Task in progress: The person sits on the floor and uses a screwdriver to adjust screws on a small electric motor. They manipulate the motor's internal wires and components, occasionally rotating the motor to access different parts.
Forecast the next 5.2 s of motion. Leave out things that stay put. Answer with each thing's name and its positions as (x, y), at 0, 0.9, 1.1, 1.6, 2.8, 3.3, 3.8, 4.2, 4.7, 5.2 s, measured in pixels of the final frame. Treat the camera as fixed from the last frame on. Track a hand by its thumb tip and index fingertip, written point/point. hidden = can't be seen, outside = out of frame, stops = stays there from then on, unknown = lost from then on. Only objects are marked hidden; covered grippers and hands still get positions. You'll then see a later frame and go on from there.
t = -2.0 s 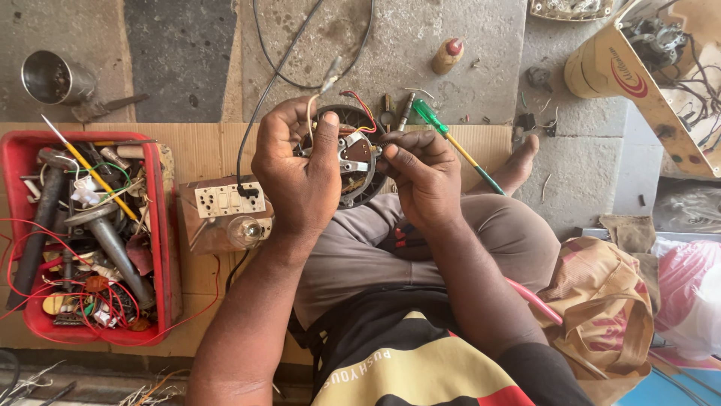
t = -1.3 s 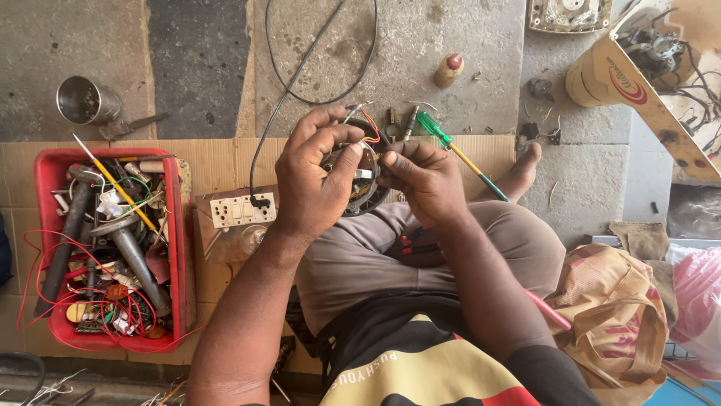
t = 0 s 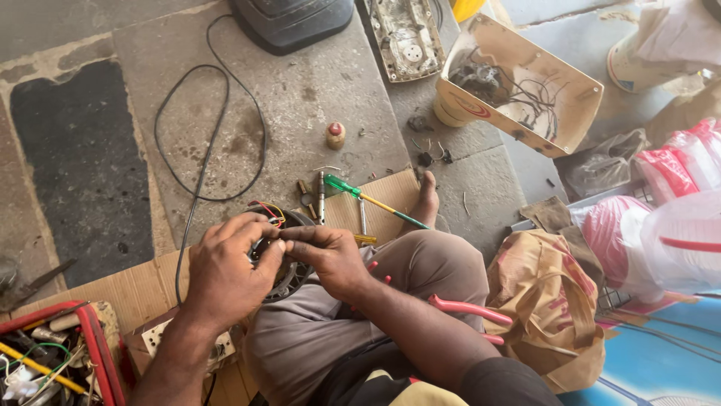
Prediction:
small electric motor with wires: (272, 257) (279, 243) (279, 246) (280, 250) (285, 257) (283, 255) (283, 254) (283, 253) (284, 254) (281, 260)
left hand: (279, 246)/(269, 231) (287, 218)/(270, 222) (283, 220)/(269, 223) (282, 224)/(271, 229) (288, 235)/(283, 232) (276, 225)/(280, 231) stops
right hand: (289, 246)/(281, 235) (289, 211)/(276, 205) (288, 217)/(274, 208) (288, 227)/(272, 212) (316, 241)/(306, 233) (317, 245)/(305, 236) (313, 245)/(303, 235) (314, 240)/(302, 230) (304, 246)/(294, 237) (307, 254)/(294, 238)

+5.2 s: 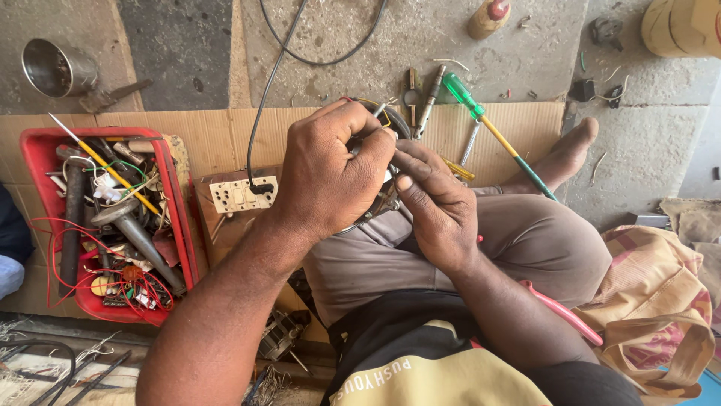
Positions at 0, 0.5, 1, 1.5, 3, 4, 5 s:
left hand: (382, 132)/(378, 144) (390, 125)/(381, 147) (389, 127)/(386, 143) (380, 125)/(377, 124) (372, 132)/(380, 127) (368, 134)/(377, 125) (367, 132)/(374, 121)
right hand: (400, 182)/(391, 156) (406, 174)/(393, 148) (414, 149)/(418, 123) (408, 139)/(404, 124) (400, 146)/(402, 127) (399, 147)/(396, 135) (392, 154)/(387, 143)

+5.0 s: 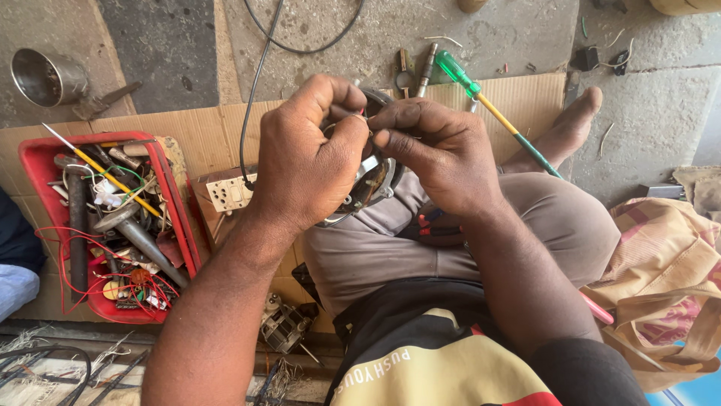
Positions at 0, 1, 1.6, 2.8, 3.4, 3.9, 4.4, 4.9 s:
left hand: (351, 117)/(358, 105) (376, 123)/(366, 100) (376, 121)/(366, 97) (371, 116)/(371, 100) (371, 116)/(368, 102) (361, 117)/(362, 103) (359, 124)/(367, 109) (371, 118)/(367, 101)
right hand: (380, 138)/(374, 127) (386, 129)/(381, 112) (386, 128)/(386, 111) (394, 148)/(387, 135) (394, 152)/(386, 138) (386, 148)/(374, 135) (367, 185)/(367, 134) (363, 174)/(361, 131)

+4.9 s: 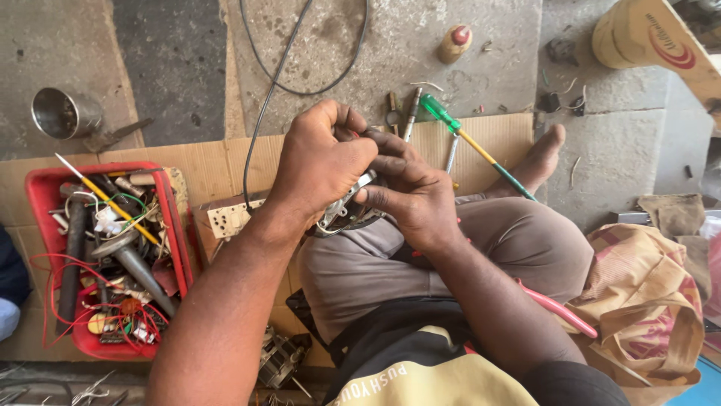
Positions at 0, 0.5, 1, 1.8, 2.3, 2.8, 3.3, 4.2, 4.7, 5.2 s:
small yellow-handled screwdriver: (454, 185) (439, 179) (431, 175) (413, 192) (396, 190) (395, 193) (399, 185) (397, 185) (399, 182) (398, 172)
left hand: (363, 145)/(360, 131) (364, 150)/(356, 134) (359, 155)/(349, 143) (352, 154)/(345, 139) (349, 152)/(341, 137) (343, 153)/(340, 138) (338, 154)/(341, 142) (360, 219)/(350, 181) (360, 216)/(349, 184) (363, 209)/(351, 179)
right hand: (356, 194)/(354, 156) (394, 166)/(395, 137) (413, 167)/(418, 151) (407, 211)/(402, 188) (392, 208)/(384, 189) (390, 205)/(375, 191) (391, 203)/(378, 187) (396, 214)/(379, 203) (396, 214)/(379, 203) (396, 202)/(378, 201)

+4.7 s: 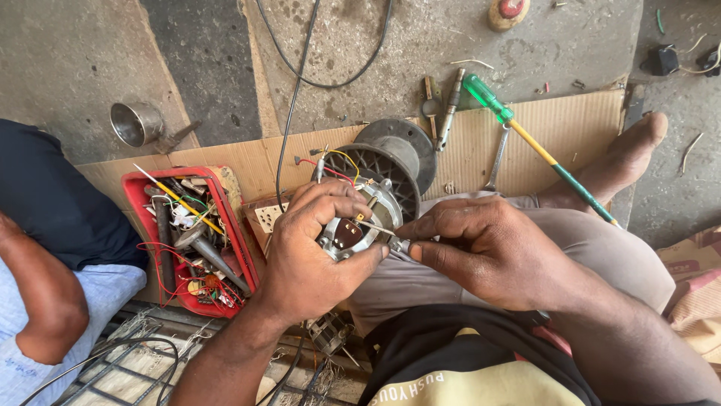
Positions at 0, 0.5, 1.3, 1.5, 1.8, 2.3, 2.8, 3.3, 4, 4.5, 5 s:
small electric motor with wires: (358, 226) (360, 220) (367, 214) stops
small yellow-handled screwdriver: (406, 239) (399, 237) (405, 233) (408, 230) (409, 229) (411, 230) (412, 233) (409, 242) (459, 217) (451, 244) (432, 253)
left hand: (378, 249)/(364, 218) (382, 240)/(366, 212) (392, 236)/(376, 207) (388, 236)/(373, 208) (390, 234)/(374, 217) (391, 231)/(377, 214) (393, 229)/(375, 211) (389, 227)/(376, 210) stops
right hand: (414, 254)/(397, 238) (408, 252)/(391, 245) (411, 241)/(397, 227) (416, 240)/(405, 227) (416, 242)/(400, 231) (411, 244)/(405, 230) (416, 248)/(411, 236) (412, 261)/(401, 246) (463, 244)/(446, 213) (447, 228)/(427, 205) (421, 232)/(403, 223)

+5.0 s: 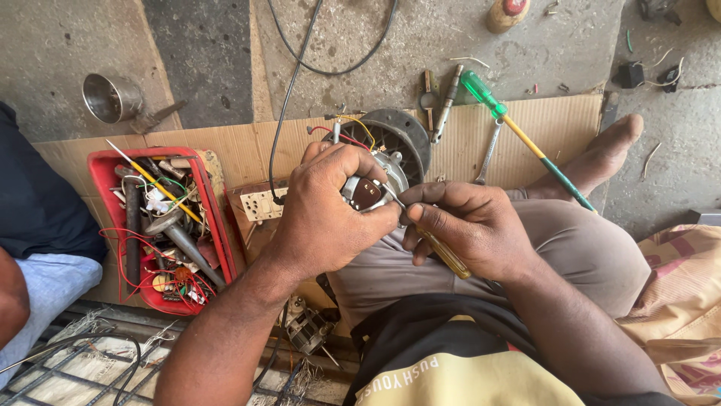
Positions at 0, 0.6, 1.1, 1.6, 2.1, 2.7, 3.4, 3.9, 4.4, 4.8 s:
small yellow-handled screwdriver: (428, 233) (427, 233) (433, 227) (423, 210) (427, 201) (414, 201) (413, 197) (412, 193) (478, 161) (482, 167)
left hand: (389, 202)/(373, 184) (385, 202)/(373, 183) (392, 201)/(375, 182) (394, 198)/(372, 178) (394, 201)/(370, 177) (389, 202)/(369, 183) (386, 199)/(367, 177) (385, 201)/(365, 183) (386, 208)/(358, 156) (341, 269)/(270, 178)
right hand: (419, 211)/(399, 204) (415, 209)/(397, 204) (424, 203)/(406, 191) (411, 188)/(396, 183) (388, 181)/(376, 186) (384, 192)/(372, 189) (380, 182)/(366, 185) (385, 186)/(374, 187) (446, 116)/(437, 86) (456, 155)/(465, 138)

